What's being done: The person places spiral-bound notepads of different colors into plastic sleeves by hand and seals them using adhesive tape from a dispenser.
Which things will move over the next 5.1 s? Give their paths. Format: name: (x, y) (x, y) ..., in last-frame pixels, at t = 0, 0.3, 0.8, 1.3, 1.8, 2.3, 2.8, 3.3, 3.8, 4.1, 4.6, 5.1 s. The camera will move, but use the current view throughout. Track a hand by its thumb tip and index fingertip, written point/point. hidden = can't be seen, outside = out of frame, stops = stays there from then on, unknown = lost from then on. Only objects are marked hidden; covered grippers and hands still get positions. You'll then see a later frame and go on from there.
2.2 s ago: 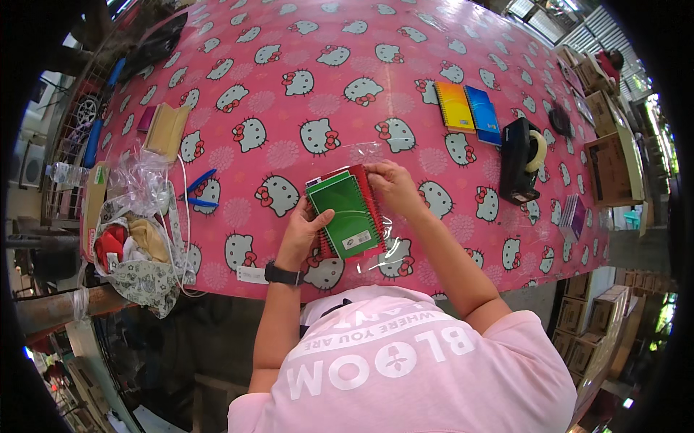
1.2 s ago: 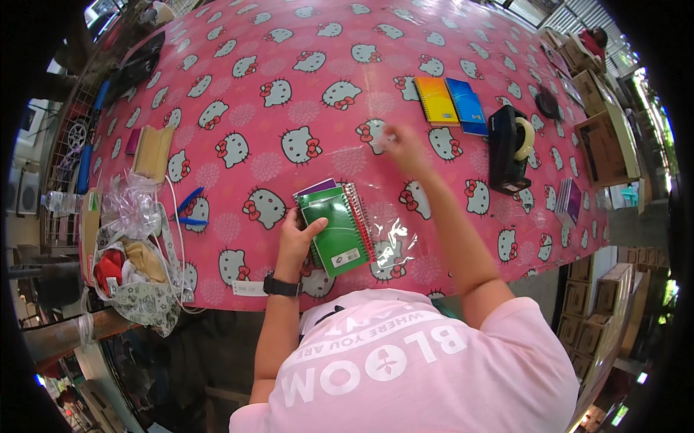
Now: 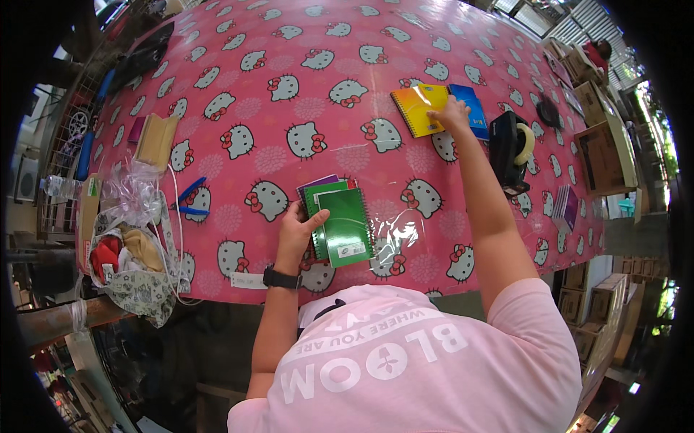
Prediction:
stack of spiral notepads: (337, 222) (337, 223) (340, 235) (336, 227) (337, 226) (343, 208) (339, 226) (338, 226) (335, 202) (357, 210) (408, 210) (403, 207)
yellow spiral notepad: (422, 109) (423, 109) (331, 205) (334, 206) (317, 215) (334, 236) hidden hidden hidden hidden hidden hidden
blue spiral notepad: (471, 110) (471, 110) (471, 110) (466, 110) (346, 195) (375, 233) (345, 259) (342, 252) (339, 208) (366, 216) (427, 216) (427, 214)
clear plastic sleeve: (377, 216) (377, 216) (377, 216) (377, 216) (377, 216) (377, 216) (377, 216) (377, 216) (362, 210) (385, 211) (428, 224) (429, 224)
left hand: (325, 211)/(316, 201) (327, 211)/(317, 200) (299, 195)/(317, 198) (319, 208)/(316, 202) (292, 194)/(314, 196) (339, 244)/(316, 194) (340, 252)/(313, 206) (343, 251)/(317, 212) (330, 194)/(323, 196) (356, 206)/(345, 201) (412, 205)/(395, 204) (415, 204)/(374, 191)
right hand: (425, 115)/(448, 99) (427, 111)/(447, 105) (376, 196)/(360, 190) (467, 104)/(482, 103) (375, 193)/(354, 184) (365, 240)/(376, 177) (353, 254)/(353, 197) (343, 252)/(341, 202) (401, 189)/(408, 183) (421, 198)/(426, 192) (458, 216)/(464, 203) (415, 241)/(413, 226)

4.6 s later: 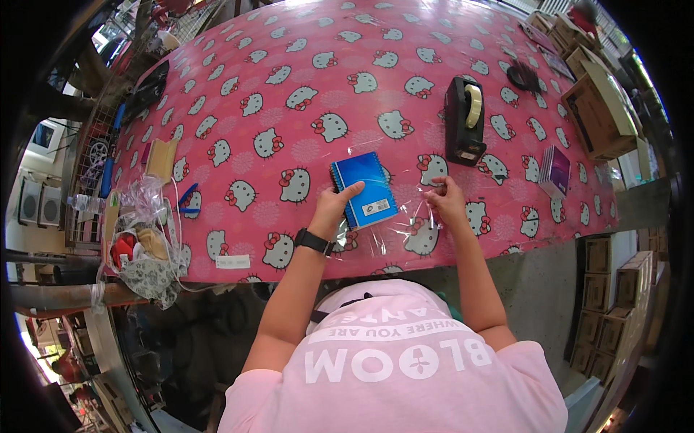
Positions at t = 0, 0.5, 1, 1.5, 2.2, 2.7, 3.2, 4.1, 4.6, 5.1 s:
blue spiral notepad: (364, 188) (368, 187) (361, 193) (352, 196) (352, 193) (355, 194) (356, 196) (356, 188) (352, 188) (358, 190)
clear plastic sleeve: (389, 202) (359, 194) (358, 202) (359, 200) (363, 201) (349, 202) (358, 199) (363, 197) (363, 203) (359, 197)
left hand: (361, 184)/(354, 187) (361, 181)/(335, 178) (361, 191)/(332, 182) (351, 194)/(326, 185) (337, 191)/(333, 181) (309, 202)/(290, 193) (354, 209)/(353, 187) (345, 205)/(338, 178) (360, 212)/(351, 175) (361, 215)/(358, 174)
right hand: (425, 194)/(432, 180) (368, 218)/(362, 203) (392, 244)/(384, 234) (372, 187)/(373, 164) (370, 190)/(371, 161) (367, 193)/(367, 162) (346, 185)/(358, 188) (361, 202)/(357, 182) (361, 231)/(357, 169) (467, 137)/(489, 126)

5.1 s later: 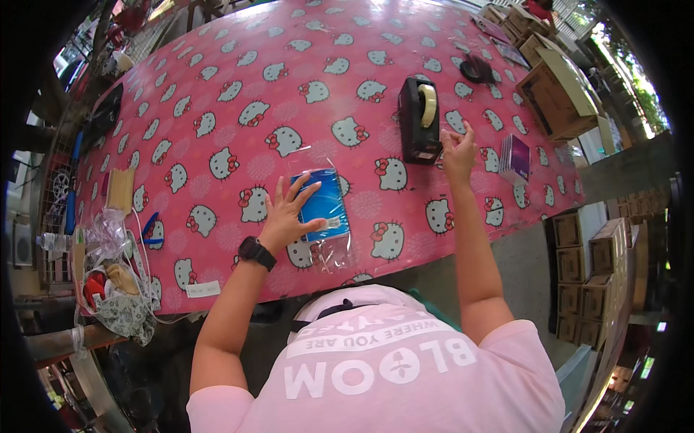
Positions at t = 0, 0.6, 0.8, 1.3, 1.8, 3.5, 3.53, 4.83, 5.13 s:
stack of spiral notepads: (320, 205) (324, 203) (324, 203) (324, 203) (321, 198) (347, 197) stops
clear plastic sleeve: (321, 209) (325, 207) (325, 206) (325, 207) (321, 192) (348, 193) (348, 194) (342, 195) (342, 195)
left hand: (325, 228)/(317, 187) (327, 225)/(322, 184) (327, 226)/(323, 184) (318, 216)/(303, 176) (325, 225)/(290, 182) (319, 237)/(324, 210) (318, 237)/(328, 210) (314, 233)/(348, 206) (315, 235)/(350, 204)
right hand: (424, 137)/(446, 124) (433, 162)/(442, 159) (419, 175)/(427, 167) (357, 211)/(365, 186) (340, 218)/(343, 172) (371, 237)/(339, 212) (374, 239)/(341, 214) (431, 133)/(437, 138) (437, 152)/(437, 153)

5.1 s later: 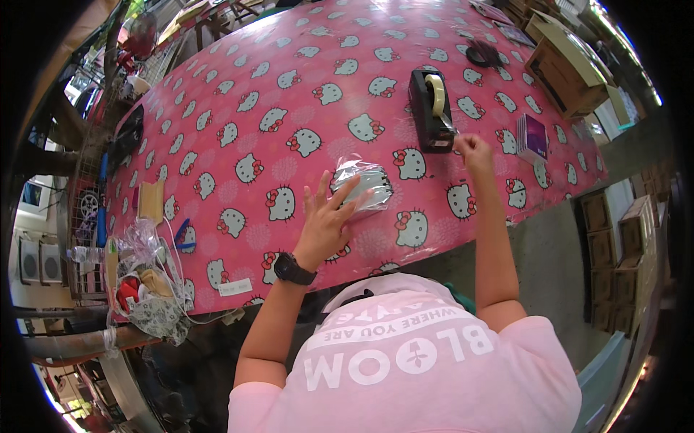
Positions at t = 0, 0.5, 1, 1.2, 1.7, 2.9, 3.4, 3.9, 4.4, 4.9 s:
stack of spiral notepads: (363, 189) (366, 190) (364, 189) (368, 190) (370, 195) (363, 191) (360, 195) (367, 190) (412, 179) (405, 186)
clear plastic sleeve: (362, 185) (365, 187) (364, 184) (368, 184) (370, 190) (363, 191) (360, 195) (367, 190) (412, 179) (405, 183)
left hand: (340, 227)/(370, 193) (347, 238)/(377, 200) (366, 218)/(366, 186) (371, 207)/(340, 166) (362, 203)/(359, 191) (383, 222)/(376, 184) (377, 226)/(372, 185) (362, 211)/(348, 165) (379, 213)/(354, 157) (368, 211)/(330, 167)
right hand: (453, 137)/(453, 139) (361, 173)/(377, 173) (375, 218)/(377, 206) (379, 160)/(383, 162) (376, 209)/(373, 185) (451, 147)/(450, 150) (356, 175)/(366, 160) (411, 181)/(417, 187) (407, 200)/(408, 162) (458, 168)/(444, 147)

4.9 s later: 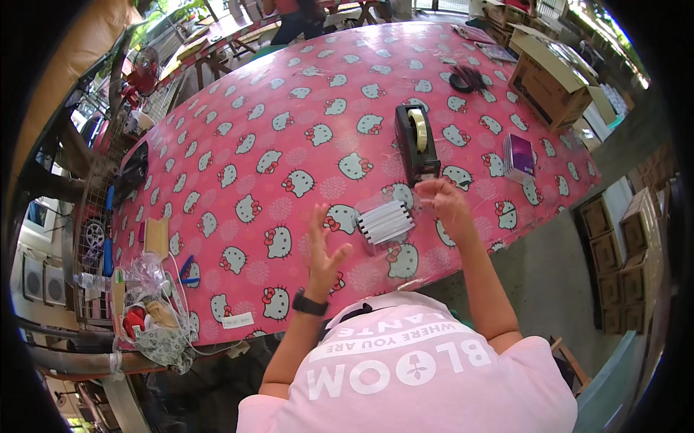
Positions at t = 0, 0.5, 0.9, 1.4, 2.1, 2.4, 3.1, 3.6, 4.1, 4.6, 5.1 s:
stack of spiral notepads: (385, 224) (385, 224) (379, 222) (383, 224) (379, 226) (381, 226) (384, 228) (378, 234) (379, 229) (383, 228) (383, 238)
clear plastic sleeve: (385, 221) (385, 221) (379, 218) (383, 219) (379, 223) (381, 225) (384, 225) (379, 230) (380, 226) (383, 228) (382, 235)
left hand: (353, 248)/(317, 208) (370, 263)/(340, 219) (370, 272)/(366, 231) (379, 274)/(386, 233) (374, 267)/(387, 229) (368, 271)/(386, 231) (370, 223)/(366, 213) (370, 222)/(367, 208) (370, 218)/(367, 203) (374, 242)/(379, 228) (375, 218)/(366, 187)
right hand: (436, 198)/(423, 179) (415, 246)/(409, 212) (413, 248)/(381, 235) (438, 154)/(432, 152) (410, 188)/(409, 195) (371, 226)/(390, 214) (407, 195)/(407, 183) (378, 214)/(378, 210) (387, 234)/(378, 207) (387, 246)/(387, 227) (384, 226)/(391, 219)

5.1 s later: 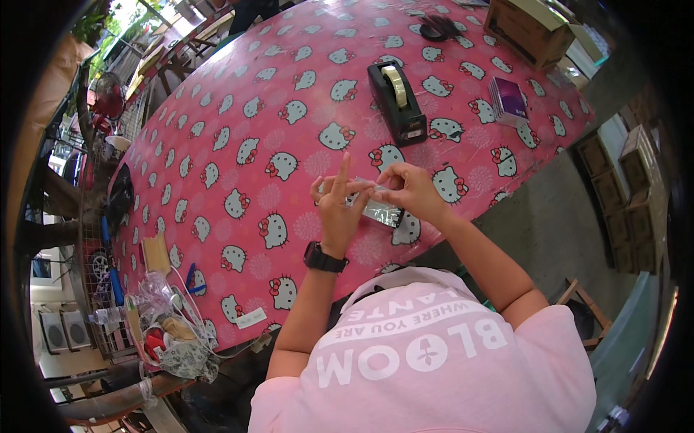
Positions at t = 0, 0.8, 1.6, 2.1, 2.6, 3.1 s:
stack of spiral notepads: (378, 209) (376, 207) (379, 207) (376, 215) (473, 136) (495, 100)
clear plastic sleeve: (377, 206) (376, 207) (379, 207) (376, 215) (473, 136) (495, 100)
left hand: (367, 189)/(351, 158) (402, 242)/(389, 203) (400, 241)/(396, 195) (380, 239)/(385, 194) (463, 126)/(435, 84) (375, 224)/(367, 207)
right hand: (378, 196)/(384, 187) (410, 114)/(413, 119) (381, 202)/(394, 181) (377, 198)/(384, 196) (480, 134)/(488, 122) (481, 119)/(475, 99)

